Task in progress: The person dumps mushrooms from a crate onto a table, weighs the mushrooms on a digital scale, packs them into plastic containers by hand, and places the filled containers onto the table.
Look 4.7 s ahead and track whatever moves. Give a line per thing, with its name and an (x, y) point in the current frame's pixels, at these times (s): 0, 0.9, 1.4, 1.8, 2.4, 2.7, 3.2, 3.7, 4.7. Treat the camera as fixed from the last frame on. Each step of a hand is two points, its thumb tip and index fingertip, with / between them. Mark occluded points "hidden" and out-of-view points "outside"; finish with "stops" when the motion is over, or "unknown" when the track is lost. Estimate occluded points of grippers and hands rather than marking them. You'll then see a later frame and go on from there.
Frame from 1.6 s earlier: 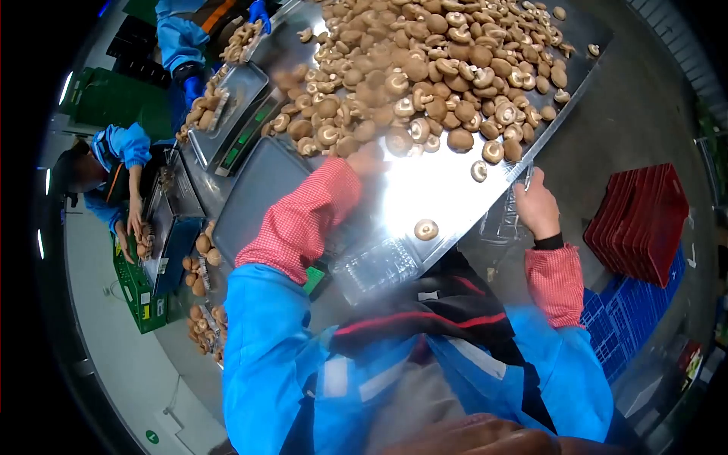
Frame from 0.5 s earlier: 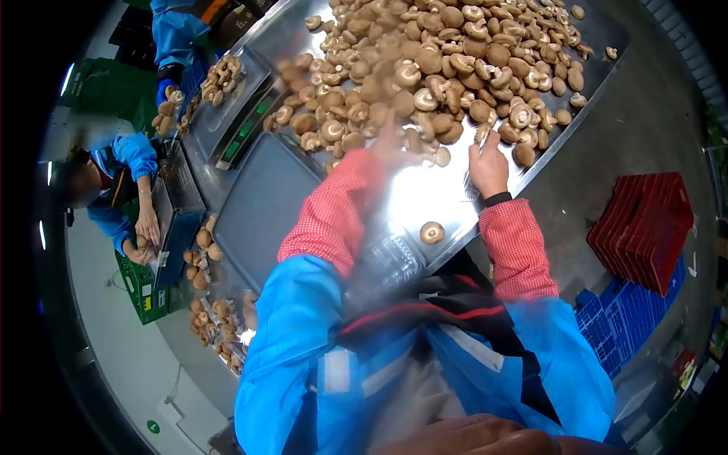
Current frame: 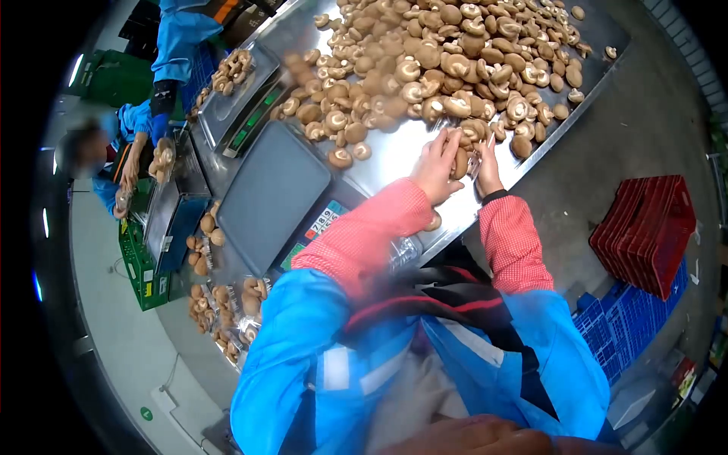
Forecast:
clear plastic container: (469, 162) (300, 176) (288, 195) stops
brown mushroom with white stem: (432, 221) (409, 183) (282, 170) (282, 170) (282, 170) (282, 170) (282, 170) (282, 170) hidden
large brown mushroom: hidden hidden (383, 158) (419, 135) (280, 198) (280, 198) (280, 198) (280, 198) hidden
small brown mushroom: hidden (360, 152) (360, 152) (360, 152) (361, 151) (362, 151) (276, 187) (266, 207) hidden
left hand: (458, 184)/(456, 131) (262, 189)/(269, 178) (251, 204)/(250, 192) (244, 218)/(245, 210) (244, 233)/(246, 226) (241, 237)/(242, 230) (261, 234)/(260, 230) (266, 229)/(266, 229) (176, 211)/(182, 203)
right hand: (475, 144)/(483, 126) (402, 193)/(408, 170) (281, 162)/(283, 150) (421, 143)/(418, 129) (287, 178)/(277, 169) (356, 159)/(359, 143) (269, 194)/(262, 181) (317, 227)/(316, 222) (378, 283)/(375, 281)

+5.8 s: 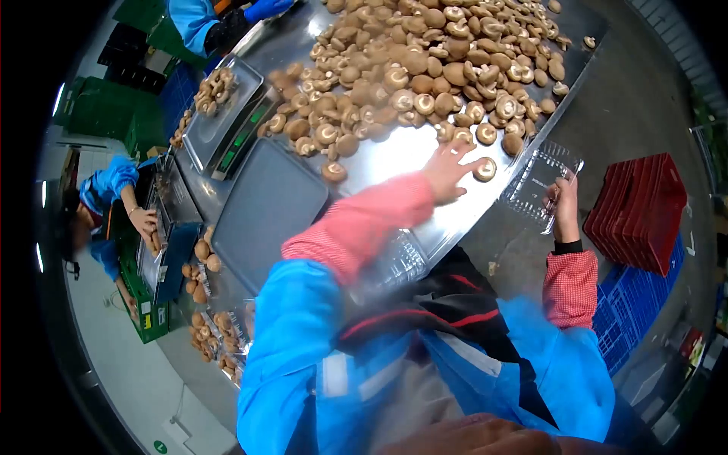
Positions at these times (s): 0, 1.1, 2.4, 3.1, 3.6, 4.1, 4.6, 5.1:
clear plastic container: (543, 185) (477, 135) (408, 165) (263, 225) (257, 234) (257, 234) (257, 234) (212, 240)
left hand: (462, 190)/(486, 161) (438, 126)/(396, 91) (380, 181)/(373, 167) (238, 234)/(235, 223) (237, 251)/(233, 243) (233, 276)/(233, 267) (267, 257)/(269, 256) (228, 257)/(229, 258)
right hand: (559, 179)/(561, 167) (472, 123)/(490, 106) (437, 153)/(437, 134) (422, 237)/(422, 228) (249, 225)/(251, 218) (384, 277)/(384, 269) (400, 289)/(404, 285) (383, 279)/(379, 278)

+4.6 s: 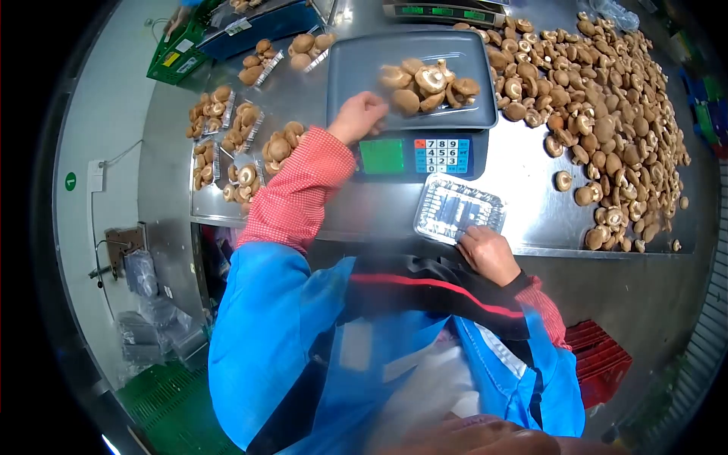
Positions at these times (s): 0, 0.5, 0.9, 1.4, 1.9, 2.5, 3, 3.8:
clear plastic container: (429, 88) (382, 41) outside outside hidden hidden hidden hidden
clear plastic container: hidden hidden (461, 188) (506, 191) (563, 207) (587, 227) (592, 176) (583, 204)
left hand: (387, 106)/(384, 108) (351, 69)/(348, 70) (288, 11)/(291, 20) (377, 11)/(395, 25) (535, 182)/(541, 176) (527, 112)/(547, 78) (547, 169)/(558, 129) (571, 183)/(584, 160)
right hand: (464, 246)/(471, 246) (490, 230)/(495, 228) (488, 216)/(492, 215) (521, 208)/(527, 205) (551, 224)/(569, 221) (598, 223)/(607, 227) (594, 161)/(598, 162) (599, 215)/(592, 201)

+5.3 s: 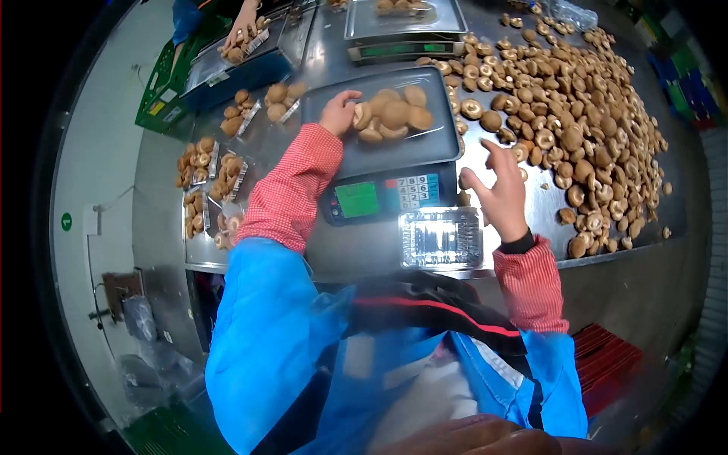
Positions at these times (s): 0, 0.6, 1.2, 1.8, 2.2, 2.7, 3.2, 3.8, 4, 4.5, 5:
clear plastic container: (392, 115) (390, 114) (399, 113) (397, 111) (394, 111) (286, 52) (258, 37) (258, 37) (258, 37) (258, 37) hidden
clear plastic container: hidden hidden hidden hidden hidden (442, 233) (462, 234) (506, 246) (534, 261) (568, 229) (573, 215)
left hand: (351, 104)/(358, 96) (337, 104)/(342, 102) (399, 137)/(393, 90) (357, 143)/(344, 129) (359, 133)/(357, 131) (268, 74)/(270, 74) (302, 49)/(318, 50) (505, 209)/(521, 199) (519, 187)/(525, 163) (451, 125)/(474, 94) (475, 149)/(502, 119)
right hand: (465, 172)/(484, 144) (418, 108)/(435, 91) (414, 121)/(417, 102) (450, 253)/(455, 246) (450, 276)/(449, 274) (469, 247)/(474, 252) (486, 230)/(488, 229) (516, 251)/(536, 227) (551, 249)/(552, 232) (580, 215)/(594, 210) (582, 206)/(591, 204)

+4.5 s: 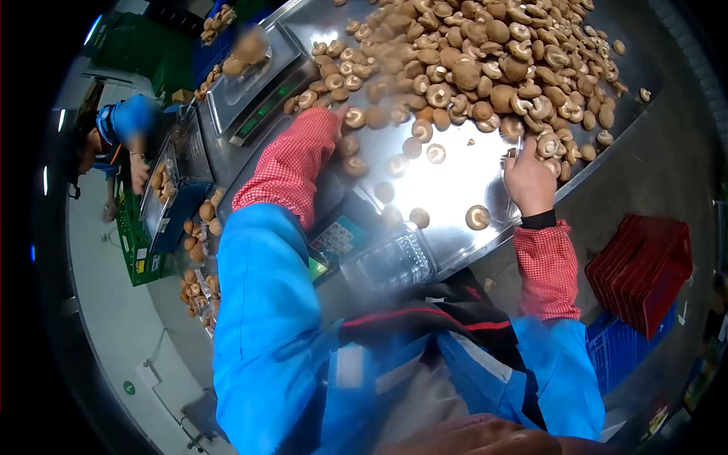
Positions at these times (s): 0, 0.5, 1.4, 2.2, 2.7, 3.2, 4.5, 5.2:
clear plastic container: (511, 182) (508, 163) (465, 160) (460, 177) (419, 162) (394, 164) (287, 190) (287, 190)
left hand: (342, 149)/(346, 102) (375, 157)/(385, 106) (448, 184)/(444, 131) (416, 183)/(422, 177) (382, 188)/(386, 173) (356, 189)/(361, 170) (234, 231)/(233, 223) (236, 233)/(236, 225)
right hand: (514, 159)/(532, 140) (512, 147)/(526, 134) (472, 146)/(485, 131) (493, 178)/(486, 165) (501, 165)/(510, 158) (481, 154)/(481, 139) (466, 145)/(473, 136) (469, 195)/(472, 180)

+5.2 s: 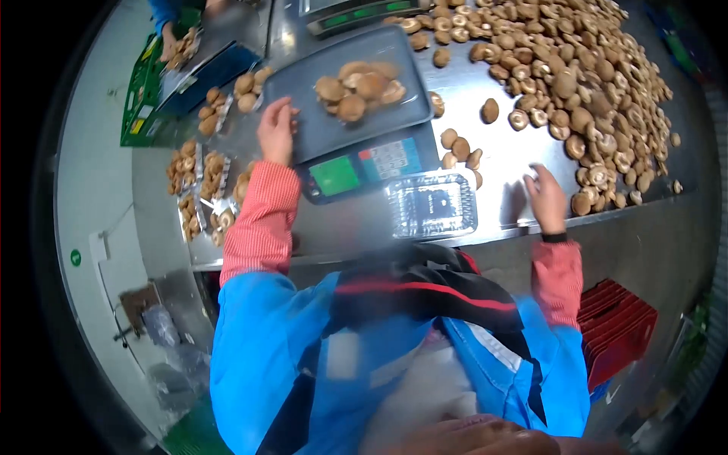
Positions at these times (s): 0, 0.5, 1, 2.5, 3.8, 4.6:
clear plastic container: (358, 91) (358, 91) (358, 91) (217, 43) hidden hidden
clear plastic container: hidden hidden hidden (425, 198) (562, 194) (567, 166)
oval brown mushroom: (490, 110) (469, 105) (343, 82) hidden hidden hidden
left hand: (286, 107)/(289, 100) (283, 132)/(286, 125) (290, 131)/(293, 124) (225, 55)/(216, 63) (506, 71)/(483, 29) (557, 176)/(573, 132)
right hand: (529, 179)/(536, 168) (466, 102)/(479, 92) (349, 84)/(351, 66) (440, 220)/(441, 217) (581, 180)/(593, 185) (581, 162)/(591, 155)

